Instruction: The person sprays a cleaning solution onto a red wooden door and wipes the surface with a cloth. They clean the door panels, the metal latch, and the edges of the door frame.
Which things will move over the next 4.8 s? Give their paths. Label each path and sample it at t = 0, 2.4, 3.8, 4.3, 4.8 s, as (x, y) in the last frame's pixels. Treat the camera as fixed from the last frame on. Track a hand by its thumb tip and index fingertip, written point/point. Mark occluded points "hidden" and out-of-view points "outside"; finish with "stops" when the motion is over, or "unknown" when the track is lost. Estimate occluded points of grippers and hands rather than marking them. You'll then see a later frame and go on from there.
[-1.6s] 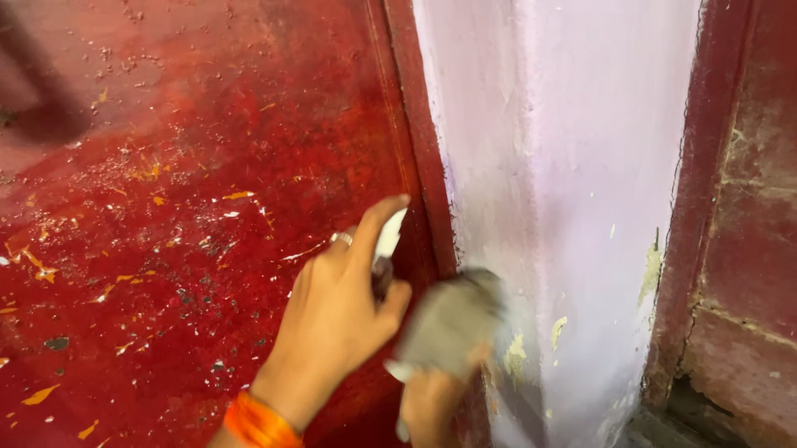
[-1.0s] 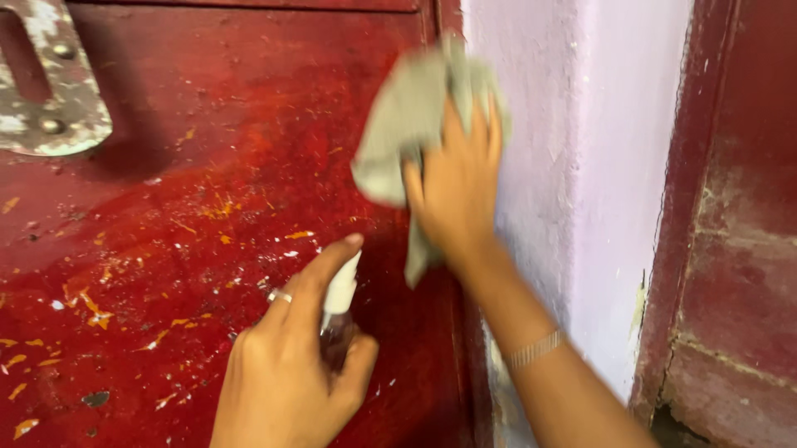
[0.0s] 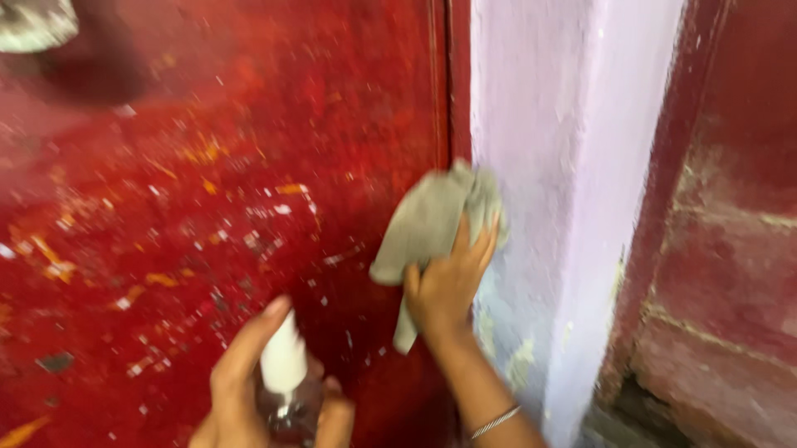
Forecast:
grey cleaning cloth: (436, 230) hidden (130, 193) (31, 170) (131, 118)
clear spray bottle with white nozzle: (291, 408) outside outside outside hidden
left hand: (322, 379)/(275, 310) outside outside outside unknown

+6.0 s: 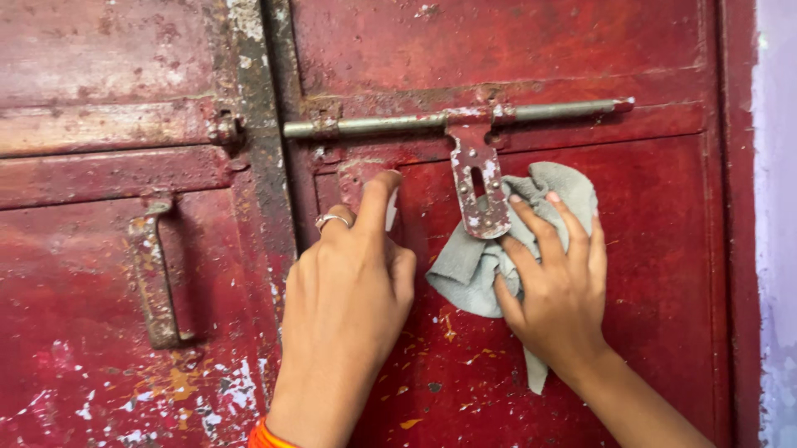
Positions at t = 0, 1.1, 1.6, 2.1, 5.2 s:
grey cleaning cloth: (504, 249) (486, 229) (480, 245) (436, 233) (425, 297)
clear spray bottle with white nozzle: (391, 236) (366, 331) (322, 364) (310, 419) hidden
left hand: (398, 250)/(385, 167) (383, 319)/(358, 235) (341, 333)/(291, 250) (320, 383)/(275, 311) unknown
right hand: (497, 271)/(507, 240) (460, 278)/(463, 238) (462, 264)/(469, 221) (423, 267)/(433, 227) (423, 329)/(421, 293)

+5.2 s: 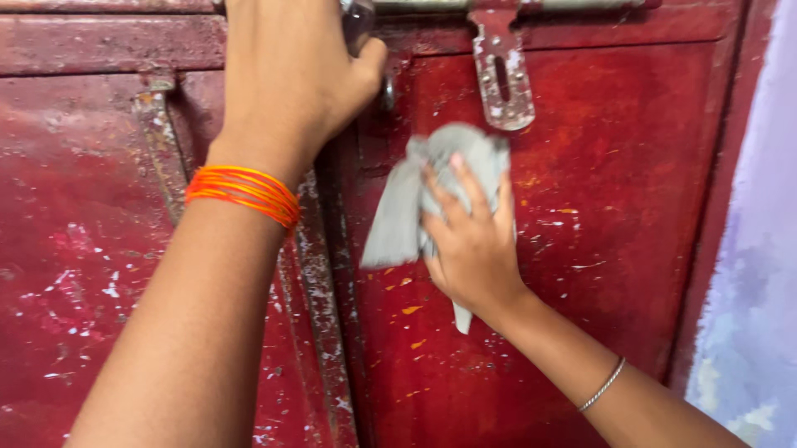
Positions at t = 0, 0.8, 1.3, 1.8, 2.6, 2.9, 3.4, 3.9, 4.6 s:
grey cleaning cloth: (432, 205) (388, 228) (427, 207) (411, 280) (417, 281) (411, 430) (443, 435) (469, 398) outside
clear spray bottle with white nozzle: hidden (370, 17) hidden hidden outside outside outside outside (433, 431)
right hand: (429, 234)/(429, 201) (368, 276)/(356, 242) (407, 260)/(401, 216) (419, 325)/(404, 302) (391, 341)/(393, 306) outside/(389, 445) outside (457, 440)/(448, 426) outside

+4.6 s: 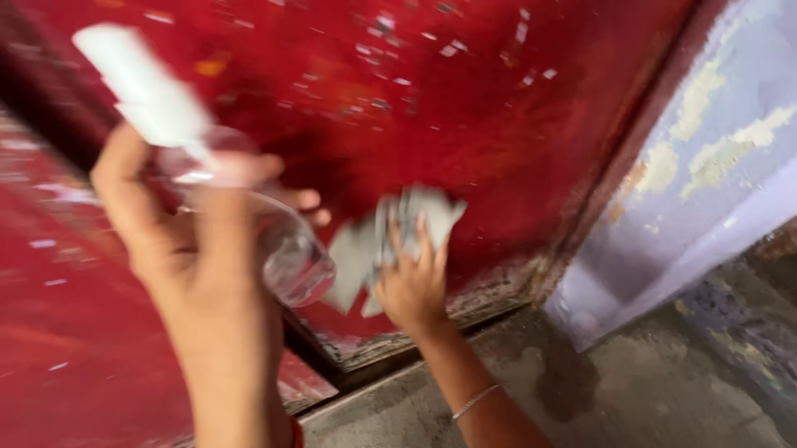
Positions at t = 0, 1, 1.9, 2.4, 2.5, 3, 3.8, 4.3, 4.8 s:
grey cleaning cloth: (392, 243) (461, 195) (536, 171) (539, 190) (531, 156) (499, 186) (459, 179) (439, 189) (421, 213)
clear spray bottle with white nozzle: (243, 205) (393, 272) (309, 305) (292, 286) (290, 281) (304, 282) (336, 411) (372, 438) (382, 439)
left hand: (253, 168)/(182, 126) (386, 241)/(334, 184) (303, 271)/(261, 217) (272, 268)/(228, 216) (273, 264)/(225, 213) (297, 246)/(221, 207) (398, 405)/(384, 362) outside/(380, 403) outside/(355, 419)
right hand: (374, 266)/(379, 256) (469, 221)/(474, 222) (498, 198)/(537, 184) (507, 209)/(550, 199) (491, 198)/(534, 176) (483, 242)/(492, 248) (443, 241)/(451, 245) (426, 256)/(437, 248) (410, 253)/(424, 258)

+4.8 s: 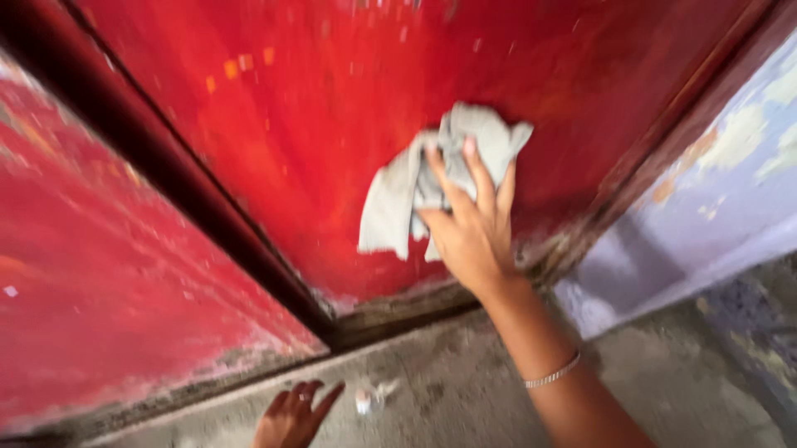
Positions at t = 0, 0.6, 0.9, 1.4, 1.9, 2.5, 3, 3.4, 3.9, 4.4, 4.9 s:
grey cleaning cloth: (436, 177) (408, 199) (386, 190) (408, 195) (422, 202) (445, 192) (392, 416) (392, 416) (381, 415) (369, 410) (338, 373)
clear spray bottle with white nozzle: (374, 397) (374, 397) (374, 397) (374, 397) (374, 397) (374, 397) (374, 397) (374, 397) (354, 410) (294, 431) (264, 445)
left hand: (317, 408)/(342, 378) (471, 210)/(496, 177) (430, 194)/(469, 151) (423, 204)/(468, 161) (428, 218)/(472, 172) (425, 188)/(441, 155) (392, 208)/(408, 187) (346, 395)/(349, 373) (367, 419)/(353, 393) (317, 446)/(280, 410) (310, 405)/(291, 310)
right hand: (419, 214)/(435, 222) (469, 199)/(461, 161) (505, 216)/(523, 101) (493, 207)/(506, 179) (508, 220)/(574, 111) (537, 206)/(583, 107) (472, 293)/(485, 285) outside/(422, 407) outside/(393, 418) (401, 413)/(395, 392) (383, 326)/(347, 320)

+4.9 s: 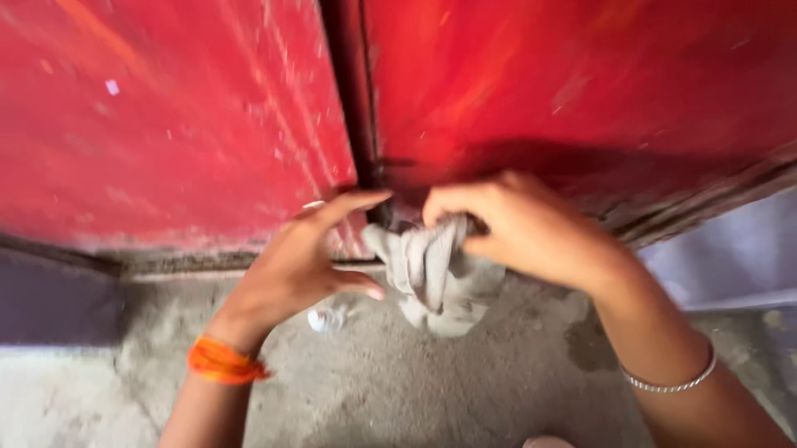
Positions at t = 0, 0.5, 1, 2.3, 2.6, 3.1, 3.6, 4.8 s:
grey cleaning cloth: (436, 271) (589, 38) (622, 148) (574, 11) (543, 42) (482, 63) (431, 28) (436, 185)
left hand: (376, 295)/(375, 199) (457, 30)/outside (537, 98)/outside (523, 99)/(561, 38) (546, 142)/(605, 67) (540, 129)/(550, 83) (500, 114)/(513, 52) (460, 208)/(456, 169)
right hand: (469, 241)/(433, 224) (695, 21)/outside (611, 144)/outside outside outside outside outside outside

